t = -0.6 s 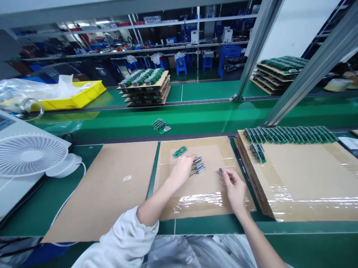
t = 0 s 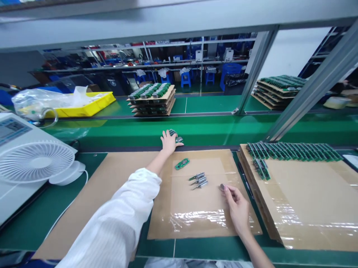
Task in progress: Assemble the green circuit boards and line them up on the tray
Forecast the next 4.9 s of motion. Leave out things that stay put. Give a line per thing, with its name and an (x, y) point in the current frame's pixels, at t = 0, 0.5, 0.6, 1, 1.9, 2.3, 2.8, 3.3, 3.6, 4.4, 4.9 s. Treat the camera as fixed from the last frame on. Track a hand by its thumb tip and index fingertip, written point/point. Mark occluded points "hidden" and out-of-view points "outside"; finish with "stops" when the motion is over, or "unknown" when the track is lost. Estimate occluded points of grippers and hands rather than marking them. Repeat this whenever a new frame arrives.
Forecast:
silver coin cell battery: (222, 187) (221, 186) (221, 186) (220, 187) (222, 188) (222, 188) (217, 186) (215, 187) hidden hidden (223, 187)
green circuit board with display: (182, 164) (182, 164) (182, 164) (182, 164) (182, 164) (183, 163) (193, 180) (209, 188) (214, 194) (222, 197) (198, 168)
small bunch of green circuit boards: (175, 136) (179, 134) (180, 133) (185, 135) (158, 152) (144, 161) stops
left hand: (183, 144)/(178, 137) (181, 136)/(179, 130) (183, 135)/(181, 130) (188, 137)/(187, 132) unknown
right hand: (226, 189)/(223, 187) (224, 188)/(222, 187) (224, 188)/(223, 187) (223, 187)/(222, 187) (224, 190)/(224, 188) (224, 189)/(223, 188) (221, 191)/(218, 187) (218, 194)/(212, 190) (222, 194)/(216, 190) (227, 193)/(218, 194) (227, 189)/(224, 187)

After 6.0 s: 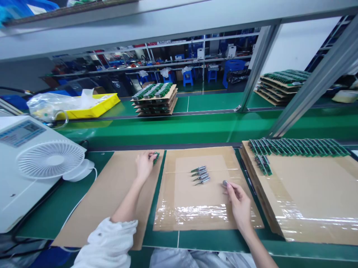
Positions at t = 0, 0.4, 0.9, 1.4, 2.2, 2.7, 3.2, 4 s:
silver coin cell battery: (225, 183) (220, 182) (211, 181) (215, 181) hidden hidden (226, 180) (223, 183)
green circuit board with display: (156, 157) (179, 174) (205, 183) (210, 185) (217, 193) (217, 194) (197, 158) (199, 165)
left hand: (156, 154)/(157, 154) (178, 172)/(182, 165) (208, 187)/(206, 171) (213, 190)/(208, 169) (224, 198)/(212, 173) (225, 199)/(215, 176) (193, 161)/(198, 158) (155, 158)/(152, 156)
right hand: (229, 185)/(226, 183) (224, 185)/(221, 183) (216, 187)/(211, 183) (220, 189)/(214, 184) (223, 194)/(215, 186) (223, 191)/(213, 190) (228, 181)/(226, 181) (226, 185)/(224, 184)

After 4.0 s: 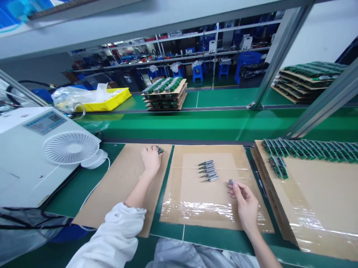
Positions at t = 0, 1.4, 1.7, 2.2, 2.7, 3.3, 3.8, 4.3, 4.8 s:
green circuit board with display: (160, 150) (223, 190) (228, 195) (228, 193) (207, 157) stops
green circuit board with display: hidden hidden hidden hidden hidden (157, 150) (197, 172) (219, 184) (226, 193)
left hand: (163, 152)/(160, 150) (227, 191)/(220, 170) (236, 200)/(221, 173) (231, 193)/(222, 170) (204, 158)/(207, 160) (159, 152)/(157, 149) (195, 169)/(202, 166) (225, 191)/(220, 169) (231, 195)/(220, 171)
right hand: (234, 184)/(232, 183) (233, 192)/(224, 187) (236, 195)/(226, 188) (233, 190)/(225, 188) (237, 185)/(234, 184) (237, 187)/(235, 184) (231, 184)/(226, 182) (228, 189)/(224, 184) (234, 192)/(226, 186)

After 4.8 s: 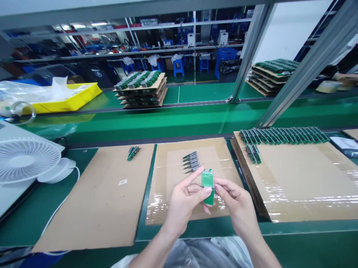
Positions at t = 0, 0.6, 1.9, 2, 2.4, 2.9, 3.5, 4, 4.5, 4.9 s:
silver coin cell battery: hidden hidden (216, 177) (216, 177) (218, 177) (207, 173) (206, 173) (211, 175) (214, 177) (217, 178)
green circuit board with display: (208, 187) (210, 189) (189, 152) stops
green circuit board with display: hidden hidden (136, 149) (137, 149) (165, 165) (196, 175) (201, 176) (204, 184) (209, 183) (188, 144)
left hand: (212, 188)/(203, 166) (215, 194)/(204, 170) (139, 150)/(139, 149) (142, 148)/(140, 147) (166, 160)/(173, 158) (200, 178)/(201, 163) (203, 179)/(204, 162) (209, 187)/(200, 165) (212, 188)/(207, 168) (186, 146)/(190, 143)
right hand: (215, 185)/(208, 180) (215, 186)/(207, 186) (218, 180)/(217, 178) (219, 179)/(218, 178) (220, 179)/(218, 178) (210, 180)/(208, 176) (211, 181)/(206, 178) (210, 184)/(204, 174) (213, 180)/(205, 178) (220, 177)/(217, 178)

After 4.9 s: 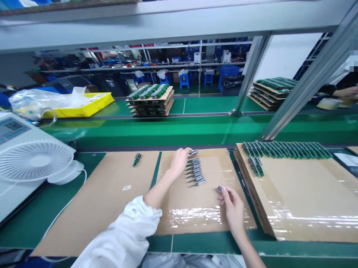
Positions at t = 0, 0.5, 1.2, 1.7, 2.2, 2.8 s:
silver coin cell battery: (220, 188) (219, 189) (209, 180) (205, 180) hidden hidden
green circuit board with display: (136, 159) (136, 158) (188, 174) (198, 179) (203, 190) (205, 197)
left hand: (190, 155)/(194, 152) (145, 154)/(142, 149) (184, 172)/(192, 172) (198, 183)/(199, 171) (206, 189)/(200, 173) (211, 200)/(203, 177)
right hand: (223, 188)/(220, 189) (223, 192)/(222, 190) (213, 186)/(211, 181) (208, 188)/(204, 185) (212, 193)/(206, 189) (213, 195)/(204, 194)

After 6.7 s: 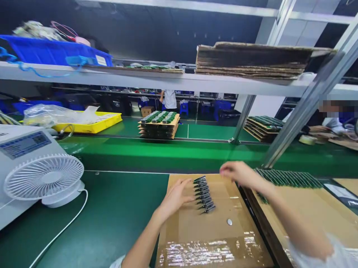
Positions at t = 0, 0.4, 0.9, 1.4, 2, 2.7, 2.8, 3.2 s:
row of green circuit boards: (204, 194) (204, 195) (203, 194) (204, 196) (205, 191) (304, 198) (305, 198) (302, 194)
left hand: (194, 197)/(194, 180) (211, 184)/(210, 181) (200, 197)/(202, 179) (195, 206)/(203, 183) (204, 199)/(208, 182) (310, 212)/(292, 186) (309, 214)/(290, 183) (293, 209)/(287, 188)
right hand: (220, 183)/(220, 179) (197, 218)/(212, 196) (204, 214)/(214, 190) (208, 213)/(216, 188) (207, 207)/(210, 186) (310, 210)/(301, 189) (308, 209)/(299, 188) (304, 207)/(295, 186)

